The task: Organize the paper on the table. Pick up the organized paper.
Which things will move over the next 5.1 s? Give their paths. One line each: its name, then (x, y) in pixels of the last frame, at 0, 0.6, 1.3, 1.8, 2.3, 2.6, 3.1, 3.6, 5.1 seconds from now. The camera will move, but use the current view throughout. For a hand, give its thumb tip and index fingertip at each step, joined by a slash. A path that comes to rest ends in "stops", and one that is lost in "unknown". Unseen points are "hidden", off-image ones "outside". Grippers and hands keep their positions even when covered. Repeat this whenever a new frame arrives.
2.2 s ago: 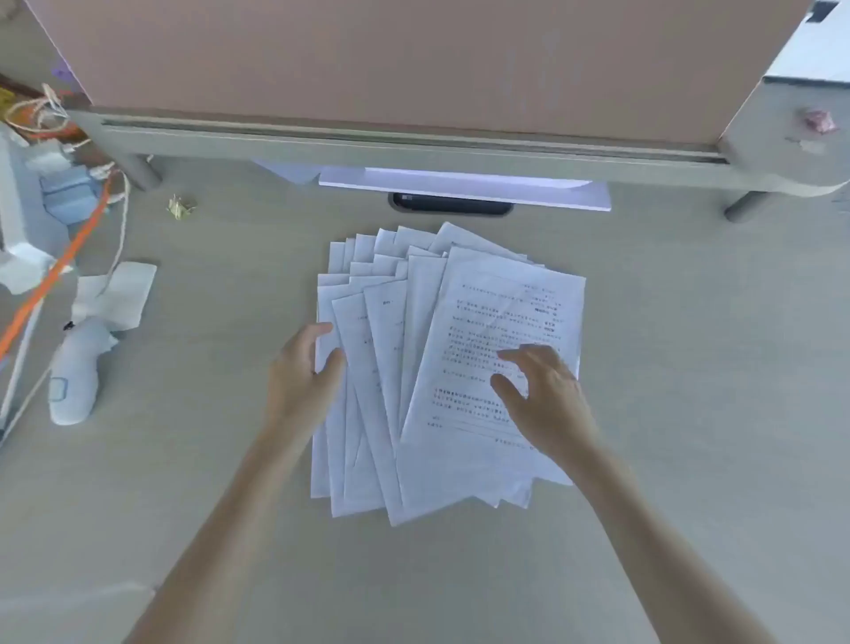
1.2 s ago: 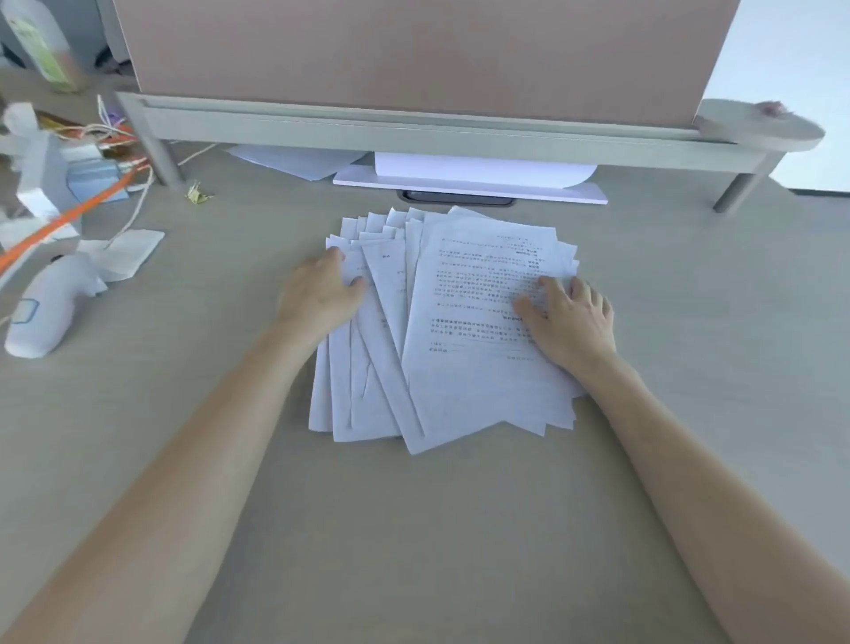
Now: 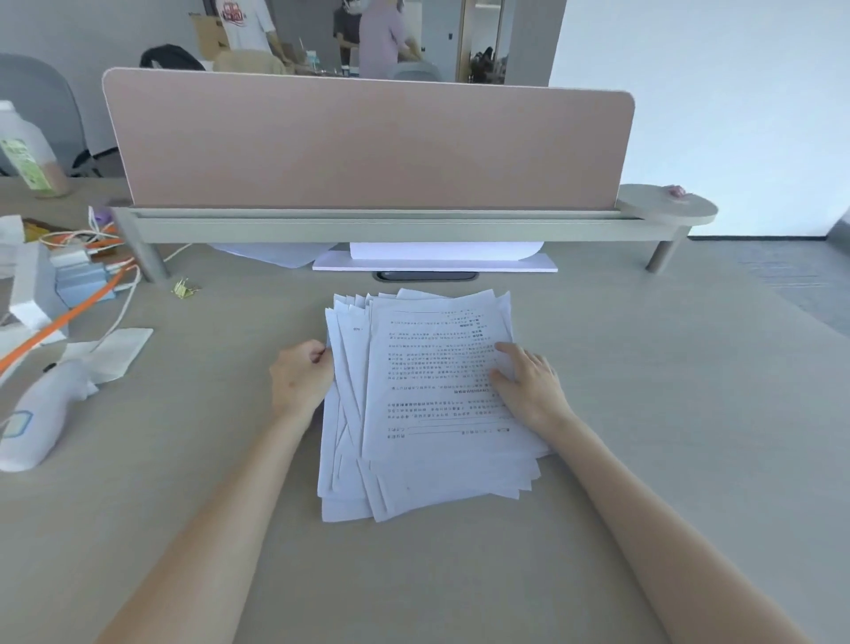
stack of printed white papers: (428, 398) (420, 397) (433, 377) (418, 213) (445, 278) (453, 303) (444, 301) (443, 305) (455, 299)
left hand: (327, 356)/(324, 374) (374, 352)/(362, 336) (380, 360)/(379, 333) (347, 255)/(338, 221) (393, 275)/(389, 253) (406, 278)/(396, 255) (392, 262)/(388, 236) (401, 288)/(402, 271) (418, 319)/(421, 304)
right hand: (495, 373)/(498, 349) (468, 367)/(477, 341) (506, 347)/(510, 323) (517, 245)/(526, 196) (526, 263)/(543, 212) (538, 252)/(554, 205) (529, 210)/(554, 168) (528, 215)/(546, 131) (515, 275)/(531, 260)

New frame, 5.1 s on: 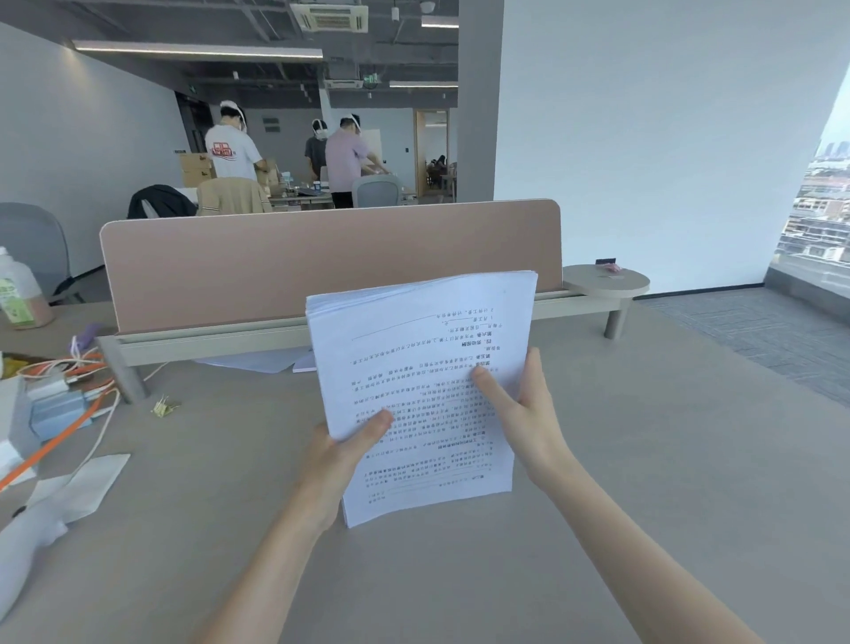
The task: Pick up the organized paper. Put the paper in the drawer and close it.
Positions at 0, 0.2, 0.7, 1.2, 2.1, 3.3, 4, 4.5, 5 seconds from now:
stack of printed white papers: (425, 396) (423, 387) (422, 387) (468, 465) outside outside outside outside outside
left hand: (393, 417)/(395, 402) (394, 418)/(394, 405) (392, 409)/(393, 404) (416, 454)/(410, 452) outside outside outside outside outside
right hand: (476, 366)/(489, 350) (472, 385)/(481, 368) (468, 390)/(473, 380) (532, 459)/(516, 448) outside outside outside outside outside

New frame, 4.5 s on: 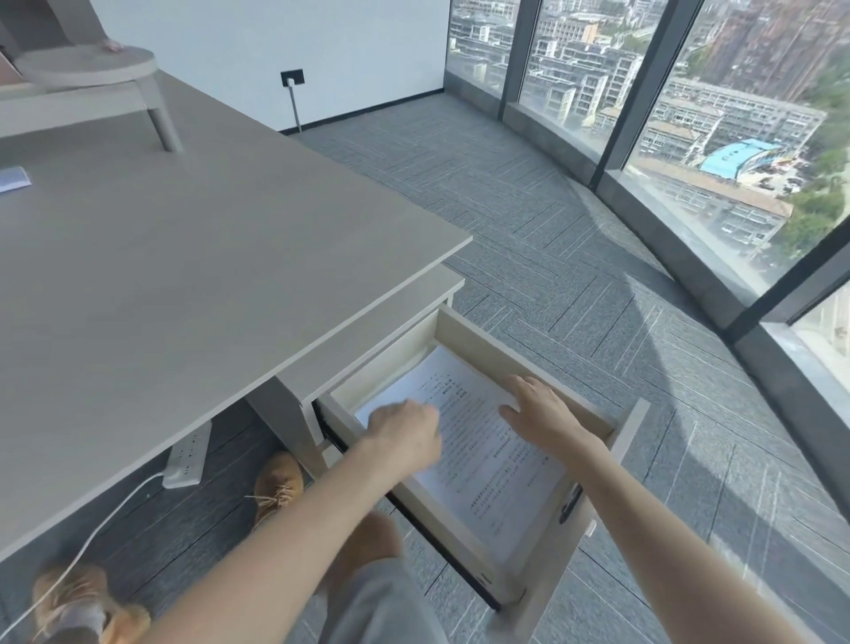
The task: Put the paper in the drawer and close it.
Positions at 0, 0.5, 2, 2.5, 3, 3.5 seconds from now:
light gray desk drawer: (478, 458) (478, 458) (425, 417) (400, 387) (384, 373) (382, 356)
left hand: (430, 425)/(419, 429) (361, 336)/(365, 276) (357, 334)/(371, 269) (361, 333)/(371, 268) (350, 334)/(369, 267) (350, 335)/(368, 267)
right hand: (504, 406)/(509, 375) (603, 471)/(602, 426) (468, 473)/(516, 402) (406, 420)/(458, 360) (375, 389)/(429, 339) (367, 368)/(416, 326)

